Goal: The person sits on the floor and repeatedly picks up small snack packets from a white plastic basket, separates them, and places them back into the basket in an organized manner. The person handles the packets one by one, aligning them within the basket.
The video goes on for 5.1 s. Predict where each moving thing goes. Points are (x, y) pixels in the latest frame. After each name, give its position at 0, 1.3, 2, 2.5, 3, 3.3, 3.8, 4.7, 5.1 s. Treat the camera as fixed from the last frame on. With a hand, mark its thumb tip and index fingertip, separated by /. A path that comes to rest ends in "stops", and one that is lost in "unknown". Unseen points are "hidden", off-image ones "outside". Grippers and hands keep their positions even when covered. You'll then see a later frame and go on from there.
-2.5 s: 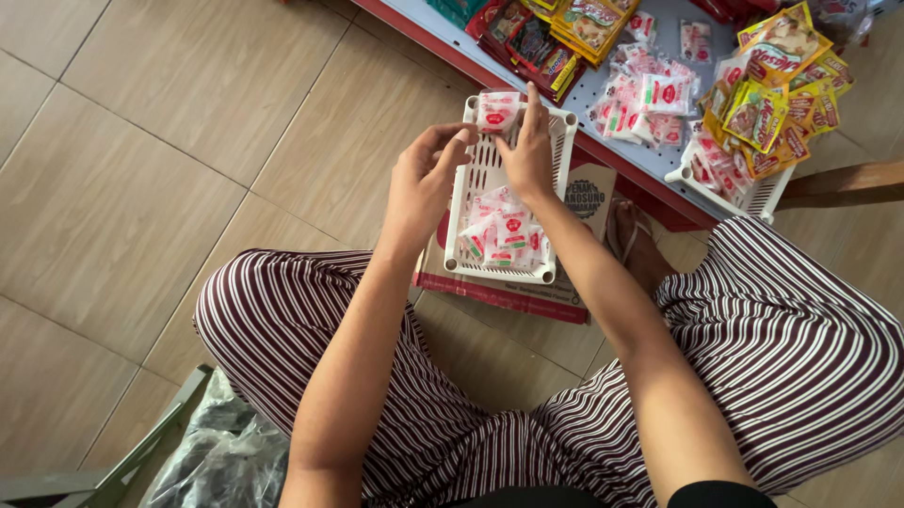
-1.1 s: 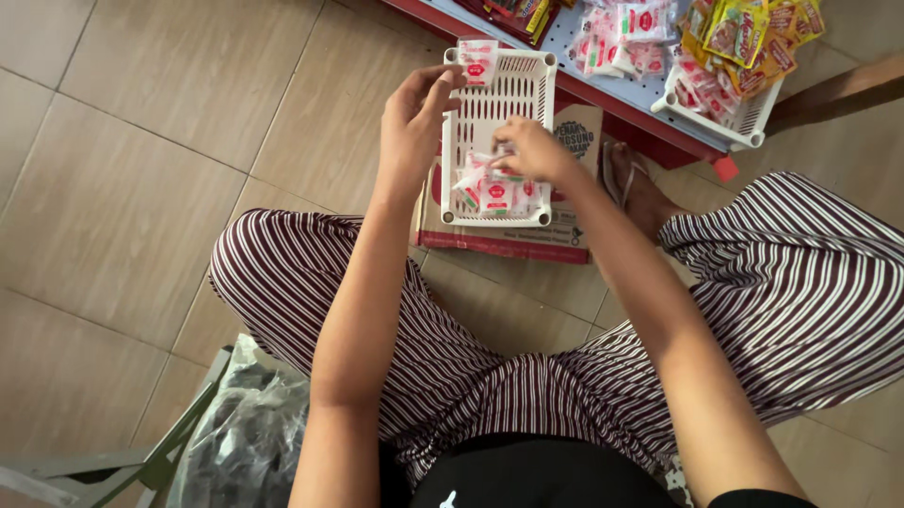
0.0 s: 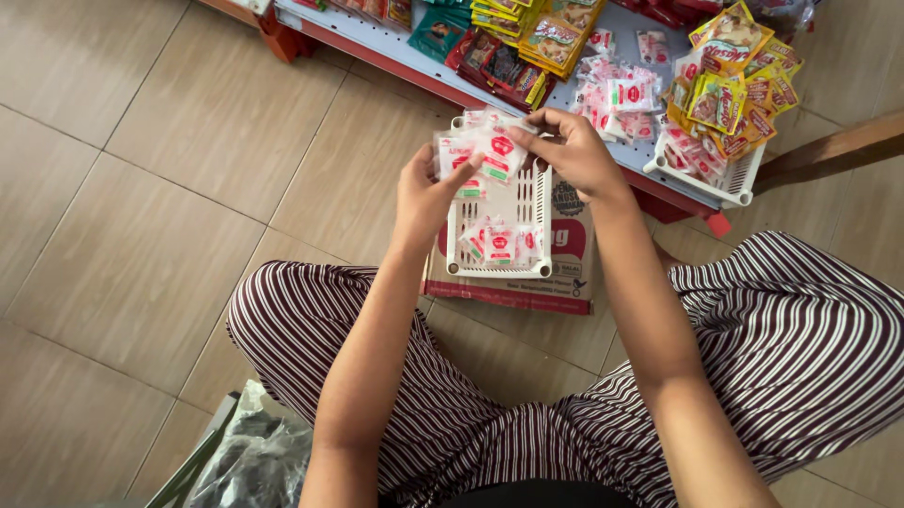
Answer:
white and red seasoning sachet: (501, 151) (496, 114) (500, 138) (495, 132) stops
white and red seasoning sachet: (477, 144) (441, 126) (426, 103) (431, 100) (436, 105) (436, 103) (434, 105) (437, 111) (437, 114)
white and red seasoning sachet: (459, 167) (429, 148) (407, 138) (410, 134) (416, 136) (416, 135) (416, 137) stops
left hand: (478, 160)/(467, 149) (431, 129)/(429, 129) (397, 115)/(403, 111) (402, 114)/(408, 108) (409, 114)/(414, 111) (408, 115)/(413, 110) (408, 116)/(413, 113) (411, 121)/(416, 118) (413, 123)/(417, 120)
right hand: (516, 137)/(516, 133) (521, 103)/(522, 106) (514, 134)/(515, 136) (492, 135)/(512, 136) (483, 144)/(515, 144) (485, 156)/(514, 150) (482, 151)/(512, 143) (487, 153)/(506, 147) (492, 152)/(518, 146)

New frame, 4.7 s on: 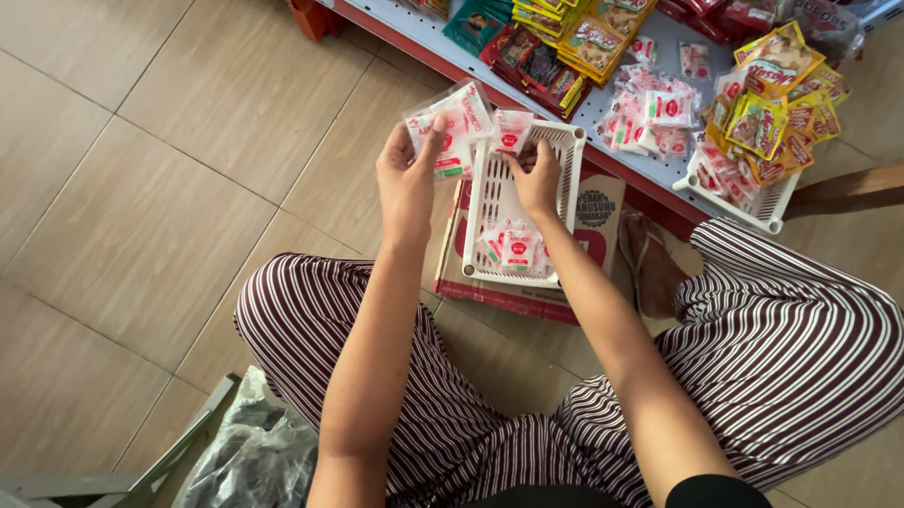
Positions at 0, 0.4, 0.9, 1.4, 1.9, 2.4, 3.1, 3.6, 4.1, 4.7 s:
white and red seasoning sachet: (465, 114) (465, 117) (521, 139) (543, 149) (518, 161) (509, 144) (513, 142) (509, 143) (507, 143) hidden
white and red seasoning sachet: (442, 145) (446, 148) (501, 181) (443, 142) (435, 133) (434, 131) (438, 130) (440, 137) (441, 142) (501, 153)
left hand: (438, 123)/(442, 119) (439, 125)/(443, 121) (491, 148)/(501, 140) (422, 119)/(441, 118) (426, 114)/(447, 112) (430, 113)/(449, 114) (432, 114)/(452, 113) (432, 116)/(453, 116) (428, 118)/(449, 121) (452, 128)/(473, 120)
right hand: (504, 155)/(524, 150) (510, 156)/(538, 151) (529, 139)/(522, 141) (544, 141)/(551, 138) (530, 156)/(530, 145) (516, 137)/(518, 134) (505, 157)/(536, 138) (504, 163)/(533, 134) (506, 172)/(532, 133) (523, 153)/(524, 145)

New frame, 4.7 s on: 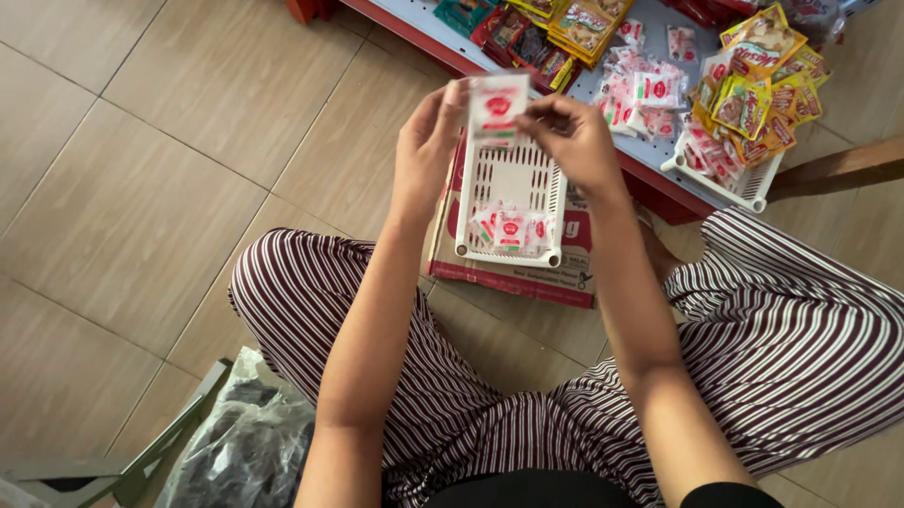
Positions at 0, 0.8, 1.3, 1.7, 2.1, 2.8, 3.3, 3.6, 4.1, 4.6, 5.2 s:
white and red seasoning sachet: (497, 109) (506, 136) stops
white and red seasoning sachet: (510, 230) (510, 230) (510, 230) (510, 230) (510, 230) (518, 212) (562, 195) (566, 185) (550, 139) (552, 130) (548, 119)
white and red seasoning sachet: hidden hidden hidden hidden hidden hidden hidden (543, 182) (522, 137) (517, 134) (508, 122)
white and red seasoning sachet: hidden hidden hidden hidden hidden hidden hidden hidden (505, 150) (504, 146) (492, 135)
left hand: (448, 97)/(469, 91) (437, 93)/(473, 101) (438, 95)/(474, 103) (446, 100)/(479, 110) (466, 105)/(495, 115) (469, 114)/(490, 118) (543, 185)/(536, 176) (549, 200)/(538, 189) (536, 157)/(525, 146) (522, 148)/(507, 138) (505, 135)/(492, 121)
right hand: (518, 125)/(519, 119) (502, 160)/(520, 154) (501, 154)/(534, 137) (524, 160)/(553, 128) (508, 221)/(516, 188) (514, 198)/(515, 191) (564, 167)/(559, 164) (575, 157)/(569, 153) (559, 151)/(571, 155) (564, 145)/(570, 141) (562, 134)/(569, 138)

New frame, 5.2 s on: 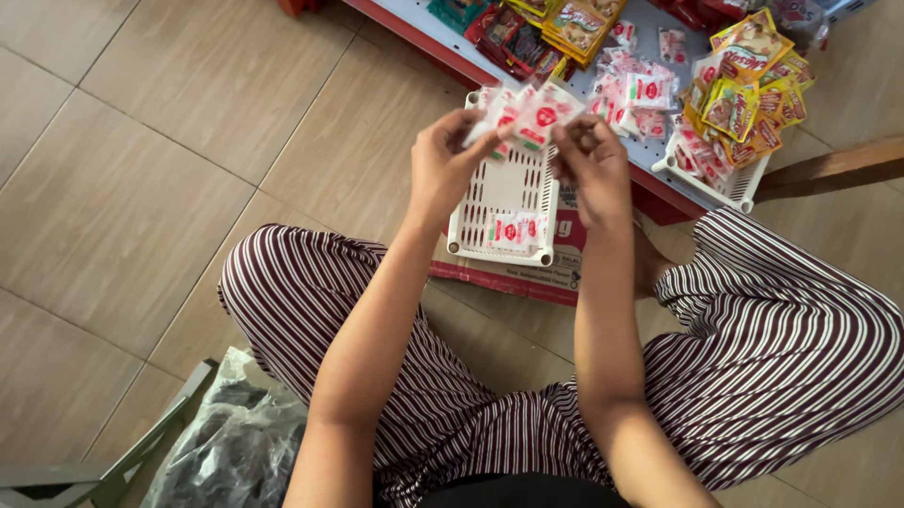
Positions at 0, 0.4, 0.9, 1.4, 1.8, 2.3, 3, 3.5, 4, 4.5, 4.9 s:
white and red seasoning sachet: (545, 117) (533, 126) (500, 137) (502, 137) (498, 135) hidden hidden hidden hidden hidden hidden
white and red seasoning sachet: (506, 119) (454, 50) (463, 56) (472, 59) (470, 63) (512, 90) (547, 118) (506, 147) (500, 140) stops
white and red seasoning sachet: (489, 131) (428, 72) (434, 73) (444, 75) (441, 80) (486, 104) (500, 130) (465, 83) stops
left hand: (502, 131)/(489, 117) (429, 77)/(424, 67) (433, 80)/(432, 69) (443, 82)/(441, 72) (442, 85)/(442, 76) (479, 100)/(481, 97) (493, 138)/(486, 119) (458, 85)/(456, 81) stops
right hand: (557, 132)/(564, 137) (551, 136)/(558, 135) (505, 159)/(515, 156) (495, 154)/(518, 150) (506, 159)/(527, 151) (542, 126)/(546, 101) (552, 132)/(557, 137) (510, 152)/(512, 156) (490, 156)/(517, 144) (494, 154)/(526, 128) (490, 152)/(522, 129)

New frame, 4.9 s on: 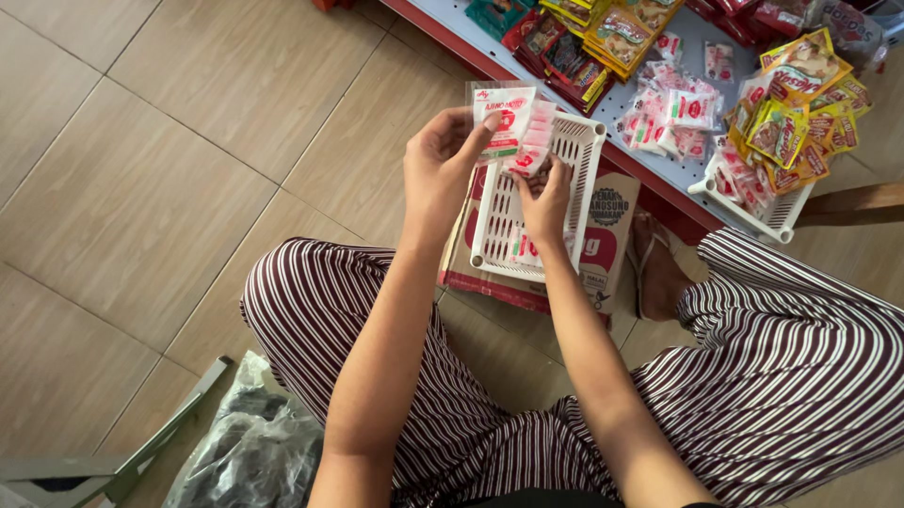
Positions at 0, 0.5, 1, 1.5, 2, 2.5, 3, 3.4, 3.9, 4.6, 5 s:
white and red seasoning sachet: (501, 121) (506, 124) (503, 135) (578, 187) (550, 206) (539, 211) (526, 177) (524, 172) (526, 182) stops
white and red seasoning sachet: (530, 251) (530, 251) (530, 251) (530, 251) (530, 251) (530, 251) (530, 251) (530, 251) (530, 251) (529, 247) (555, 233)
white and red seasoning sachet: hidden hidden (555, 256) (555, 256) (555, 256) (555, 256) (555, 256) (555, 256) (555, 256) (567, 247) (576, 241)
left hand: (492, 121)/(492, 118) (493, 122)/(492, 117) (486, 125)/(483, 122) (533, 162)/(539, 150) (535, 168)/(535, 145) (542, 178)/(537, 165) (495, 128)/(503, 123) (492, 126)/(505, 119) (491, 131)/(507, 128) (516, 143)/(524, 136) (549, 242)/(558, 194)
right hand: (513, 173)/(547, 152) (516, 179)/(548, 155) (537, 178)/(567, 152) (561, 192)/(561, 174) (548, 205)/(548, 189) (539, 214)/(553, 189) (520, 192)/(527, 189) (520, 189)/(535, 184) (545, 186)/(563, 175) (536, 251)/(547, 229) (570, 225)/(570, 205)

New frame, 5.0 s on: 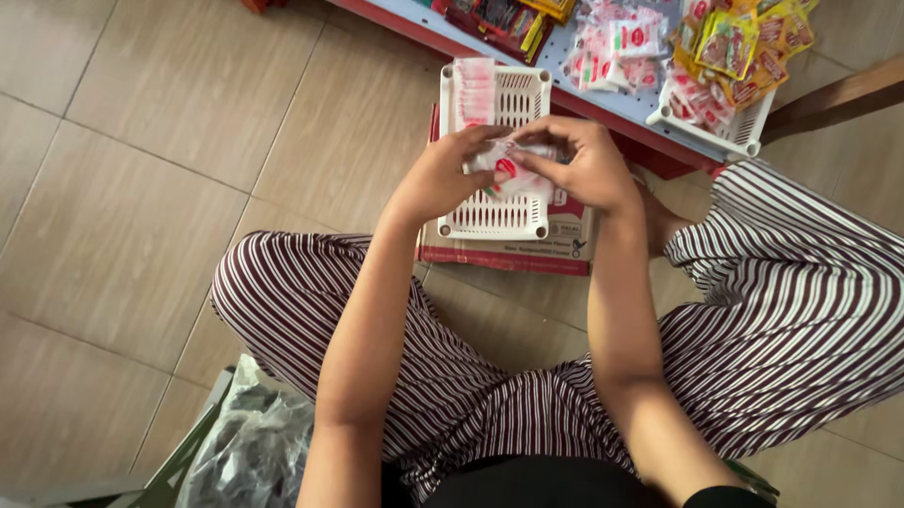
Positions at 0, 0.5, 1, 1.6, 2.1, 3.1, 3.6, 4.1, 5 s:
white and red seasoning sachet: (504, 169) (512, 141) (498, 128) (491, 118) (512, 95) (475, 137) (480, 133) (476, 133) hidden
white and red seasoning sachet: (527, 174) (518, 109) (503, 110) (481, 98) (432, 71) (423, 69) (424, 73) (423, 76) (484, 139)
left hand: (501, 180)/(502, 130) (507, 147)/(501, 126) (487, 114)/(490, 109) (469, 99)/(477, 93) (412, 76)/(424, 68) (398, 64)/(420, 60) (400, 67)/(421, 63) (399, 67)/(420, 65) (410, 76)/(434, 74)
right hand: (517, 158)/(515, 137) (535, 111)/(535, 107) (512, 132)/(521, 124) (514, 131)/(518, 123) (531, 105)/(538, 100) (478, 151)/(495, 140) (479, 152)/(504, 128) (479, 150)/(511, 124) (485, 148)/(488, 139)

